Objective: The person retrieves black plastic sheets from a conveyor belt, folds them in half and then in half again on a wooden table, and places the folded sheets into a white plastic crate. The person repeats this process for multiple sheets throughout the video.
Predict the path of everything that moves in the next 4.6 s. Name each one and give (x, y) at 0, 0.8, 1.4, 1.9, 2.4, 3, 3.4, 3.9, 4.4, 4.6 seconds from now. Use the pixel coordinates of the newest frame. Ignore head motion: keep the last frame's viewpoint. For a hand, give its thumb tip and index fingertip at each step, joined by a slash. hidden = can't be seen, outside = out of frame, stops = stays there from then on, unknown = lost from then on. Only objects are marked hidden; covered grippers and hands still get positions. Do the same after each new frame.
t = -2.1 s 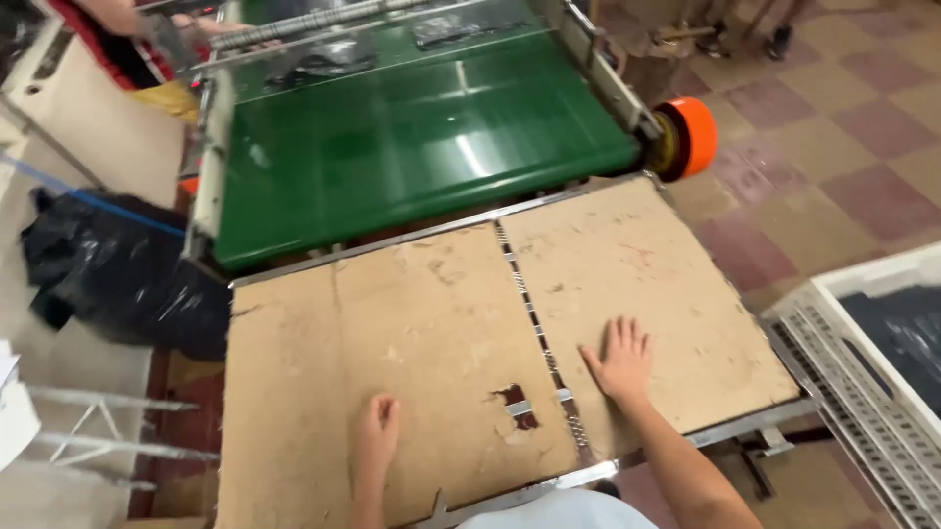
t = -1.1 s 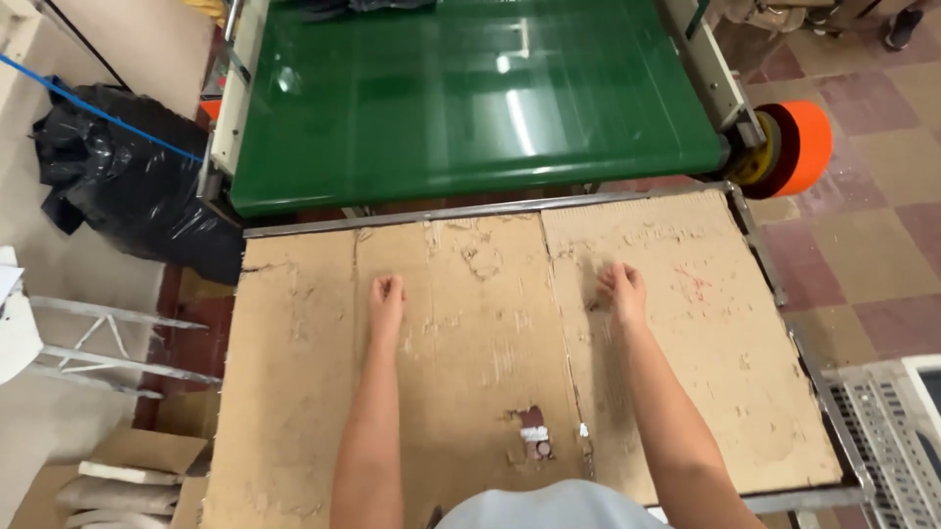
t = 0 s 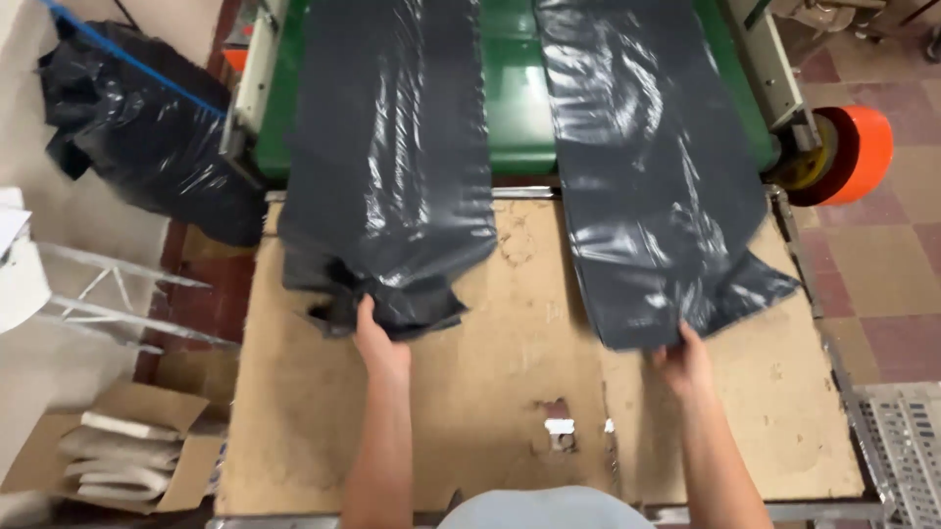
black plastic sheet: (390, 162) (317, 342) (351, 315) (350, 352) (377, 332) (370, 388) (368, 415) (376, 419) (389, 453) (416, 426)
black plastic sheet: (654, 169) (673, 279) stops
left hand: (368, 289)/(368, 296) (248, 286)/(234, 225) (297, 411)/(297, 422) (305, 463)/(289, 471) (422, 347)/(406, 311) (255, 318)/(287, 319) (310, 359)/(282, 343) (354, 427)/(323, 383) outside (327, 404)/(359, 430)
right hand: (678, 317)/(670, 322) (488, 306)/(494, 295) (503, 360)/(513, 334) (512, 417)/(529, 381) (457, 242)/(460, 201) (478, 374)/(470, 369) (468, 400)/(477, 392) (456, 366)/(464, 321) outside/(402, 511) (471, 463)/(463, 461)

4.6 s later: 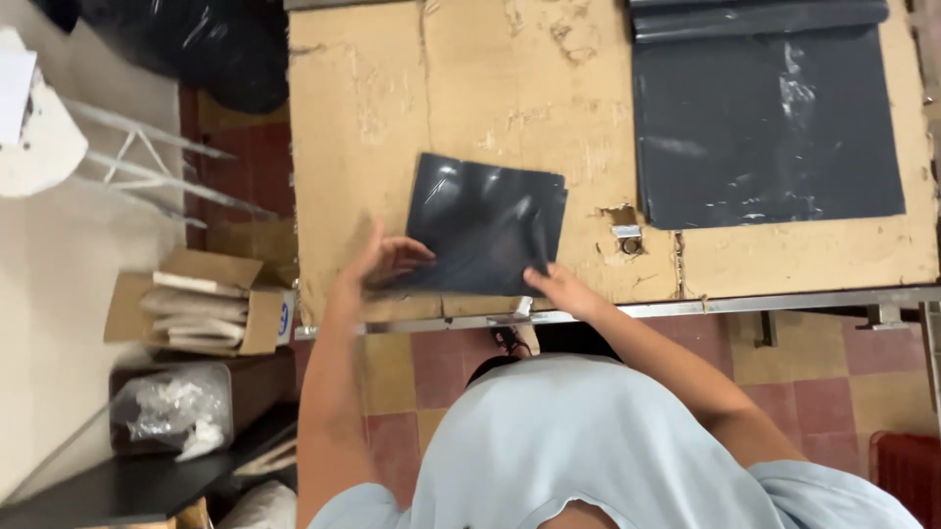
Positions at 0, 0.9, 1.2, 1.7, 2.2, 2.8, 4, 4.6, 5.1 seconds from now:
black plastic sheet: (765, 110) (749, 80) (768, 51) outside (860, 116) (723, 120) (729, 165) (734, 163) (757, 181)
left hand: (386, 222)/(418, 252) (696, 238)/(708, 175) (717, 225)/(711, 166) (753, 315)/(777, 293) (757, 36)/outside (638, 35)/(609, 52) (637, 113)/(617, 109) (705, 177)/(689, 127) (763, 269)/(735, 271)
right hand: (529, 275)/(521, 276) (826, 177)/(885, 173) (887, 94)/(879, 97) outside outside outside (862, 200)/(851, 186) (763, 136)/(795, 90) (731, 282)/(725, 264)

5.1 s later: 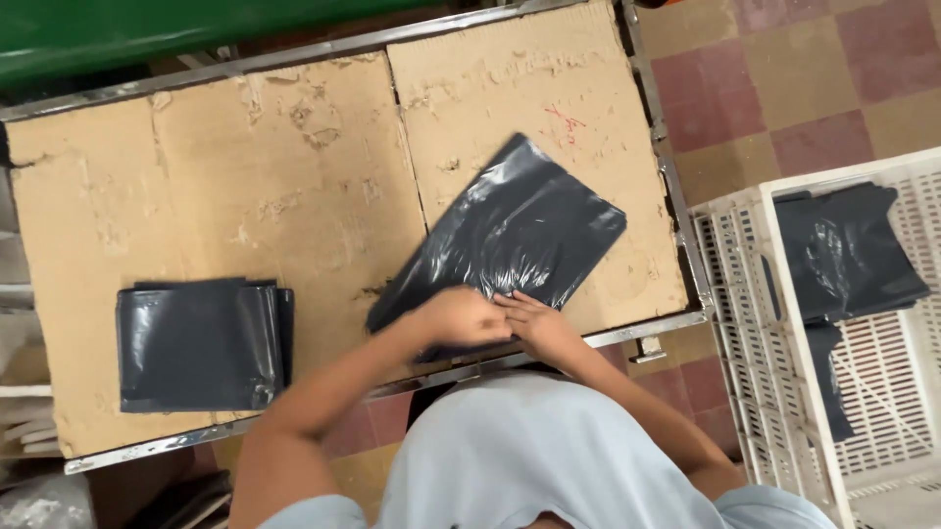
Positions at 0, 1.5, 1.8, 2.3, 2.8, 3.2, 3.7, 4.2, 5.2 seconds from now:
black plastic sheet: (203, 347) (203, 347) (189, 346) (151, 364) (195, 355) (235, 397) (840, 349) outside hidden
black plastic sheet: (507, 242) (226, 329) (215, 334) (183, 348) (215, 347) (239, 385) (807, 333) (915, 315) (827, 244)
left hand: (512, 333)/(499, 334) (119, 369)/(86, 377) (122, 348)/(108, 355) (172, 357)/(106, 345) (180, 312)/(150, 299) (228, 377)/(227, 361) (623, 372)/(623, 347) (606, 342)/(599, 331) (599, 328)/(592, 323)
right hand: (508, 339)/(498, 323) (317, 337)/(312, 322) (291, 335)/(286, 323) (245, 428)/(195, 383) (215, 400)/(199, 349) (285, 381)/(286, 308) (877, 384)/(884, 371) outside (879, 230)/(886, 233)

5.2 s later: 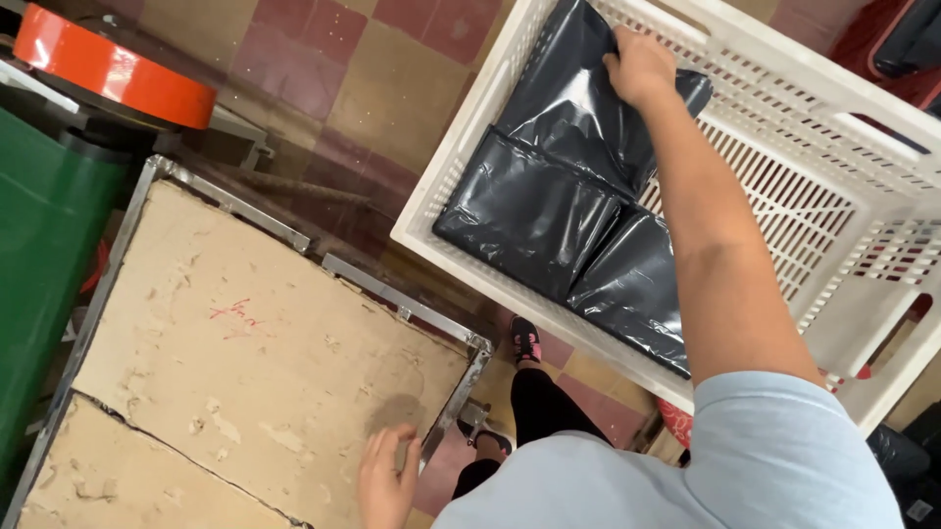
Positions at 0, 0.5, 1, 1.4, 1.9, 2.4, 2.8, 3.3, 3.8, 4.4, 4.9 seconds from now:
black plastic sheet: hidden hidden hidden hidden hidden hidden hidden hidden hidden outside (171, 339)
left hand: (415, 441)/(413, 433) (419, 455)/(418, 448) outside/(376, 522) outside outside outside outside outside outside outside outside
right hand: (609, 55)/(620, 48) (583, 129)/(552, 85) (471, 253)/(457, 210) (314, 468)/(288, 446) (260, 502)/(255, 460) (259, 507)/(258, 457) outside/(251, 470) (238, 515)/(257, 457) (153, 407)/(159, 406) (30, 347)/(89, 326) (243, 494)/(255, 482)

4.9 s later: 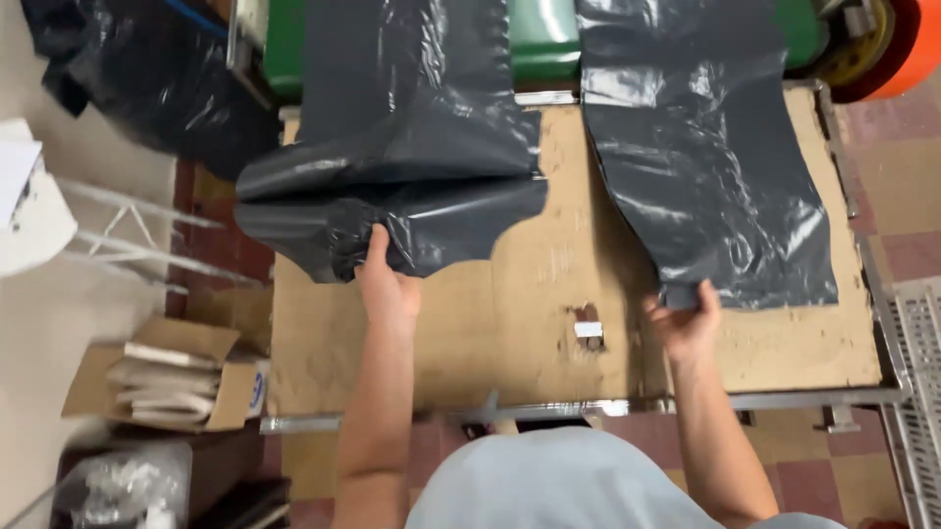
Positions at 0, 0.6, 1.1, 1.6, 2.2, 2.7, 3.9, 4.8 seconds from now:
black plastic sheet: (404, 147) (408, 308) (396, 327) (388, 333) (384, 327) (386, 404) (403, 214) (412, 267)
black plastic sheet: (706, 154) (702, 210) stops
left hand: (380, 221)/(375, 222) (419, 339)/(414, 317) (422, 435)/(418, 403) (397, 400)/(367, 378) (353, 432)/(314, 391) (328, 461)/(332, 439) (391, 252)/(362, 231) (353, 230)/(353, 244)
right hand: (699, 276)/(690, 279) (523, 340)/(545, 325) (535, 335)/(519, 357) (490, 375)/(485, 341) (486, 263)/(480, 237) (596, 431)/(570, 391) (487, 185)/(514, 165) (512, 251)/(495, 248)

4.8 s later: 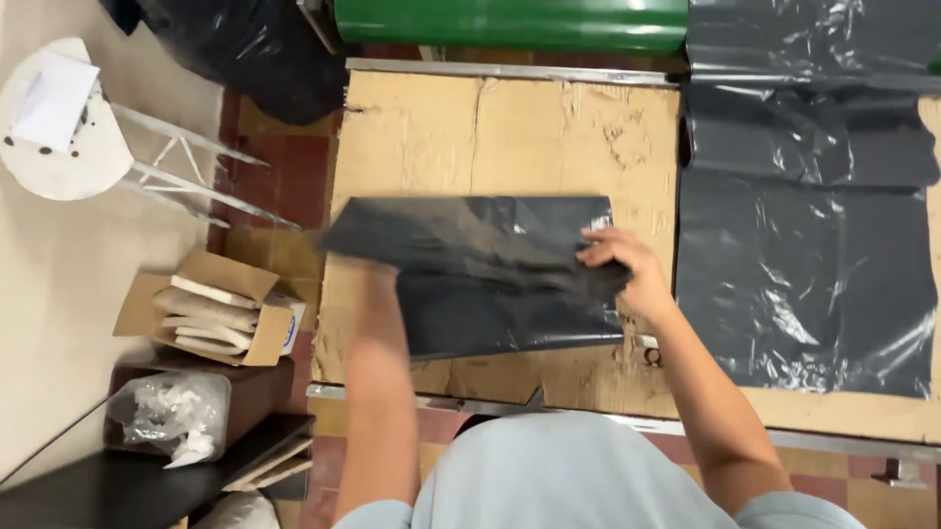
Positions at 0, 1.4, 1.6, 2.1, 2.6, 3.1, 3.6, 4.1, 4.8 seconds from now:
black plastic sheet: (493, 272) (514, 296) (531, 312) (501, 298) (498, 314) stops
black plastic sheet: (806, 198) (806, 198) (806, 198) (806, 198) (779, 211) (814, 193) (914, 456) (749, 245) (738, 261)
left hand: (428, 216)/(423, 228) (475, 401)/(464, 398) (479, 310)/(492, 330) (440, 285)/(428, 279) (727, 382)/(739, 322) (715, 342)/(736, 323) outside (730, 144)/(699, 147) (773, 191)/(748, 190)
right hand: (598, 264)/(583, 261) (494, 412)/(491, 358) (527, 403)/(519, 398) (658, 341)/(652, 331) (881, 286)/(924, 277) outside outside (931, 205)/(912, 209) (850, 152)/(862, 123)

